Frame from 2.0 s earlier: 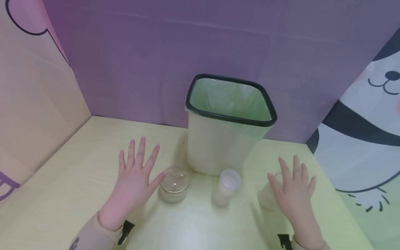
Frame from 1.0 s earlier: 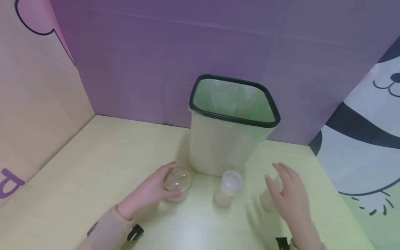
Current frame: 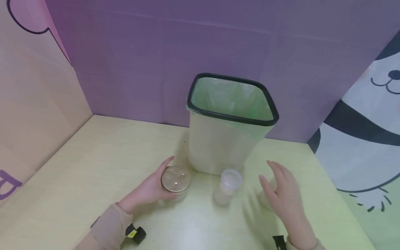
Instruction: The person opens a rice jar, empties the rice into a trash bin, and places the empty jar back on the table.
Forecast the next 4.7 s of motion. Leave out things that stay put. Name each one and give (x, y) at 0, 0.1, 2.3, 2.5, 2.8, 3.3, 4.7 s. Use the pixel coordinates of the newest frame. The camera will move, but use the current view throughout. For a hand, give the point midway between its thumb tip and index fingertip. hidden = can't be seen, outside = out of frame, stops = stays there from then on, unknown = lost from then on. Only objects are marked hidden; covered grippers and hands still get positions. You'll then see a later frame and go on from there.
clear rice jar: (175, 186) (175, 186) hidden (161, 163) (158, 162) (163, 167) hidden
gold metal jar lid: (176, 178) (176, 178) hidden (161, 146) (163, 147) (172, 156) hidden

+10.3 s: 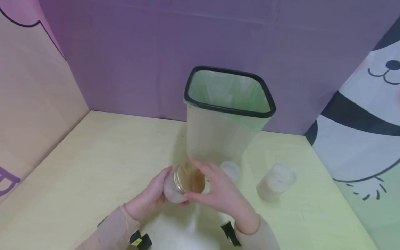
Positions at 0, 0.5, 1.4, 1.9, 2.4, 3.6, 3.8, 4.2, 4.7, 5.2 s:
clear rice jar: (177, 186) (178, 188) (178, 190) (179, 190) (178, 188) (173, 173) (169, 170) (145, 154) (123, 144) (124, 144)
gold metal jar lid: (190, 178) (191, 181) (194, 183) (195, 185) (198, 182) (206, 166) (207, 167) (196, 177) (176, 193) (174, 193)
left hand: (181, 170) (181, 171) (184, 174) (184, 174) (181, 173) (175, 160) (171, 158) (147, 143) (125, 134) (124, 133)
right hand: (189, 177) (191, 181) (190, 181) (189, 184) (192, 181) (210, 162) (208, 165) (201, 185) (179, 203) (178, 205)

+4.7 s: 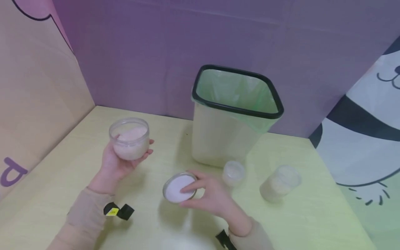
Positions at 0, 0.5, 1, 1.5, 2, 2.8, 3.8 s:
clear rice jar: (130, 139) (131, 139) (134, 138) (137, 139) (139, 139) (140, 140) hidden
gold metal jar lid: (180, 188) (178, 188) (175, 189) (172, 186) stops
right hand: (182, 198) (181, 200) (179, 202) (175, 199) (172, 200) (196, 174) unknown

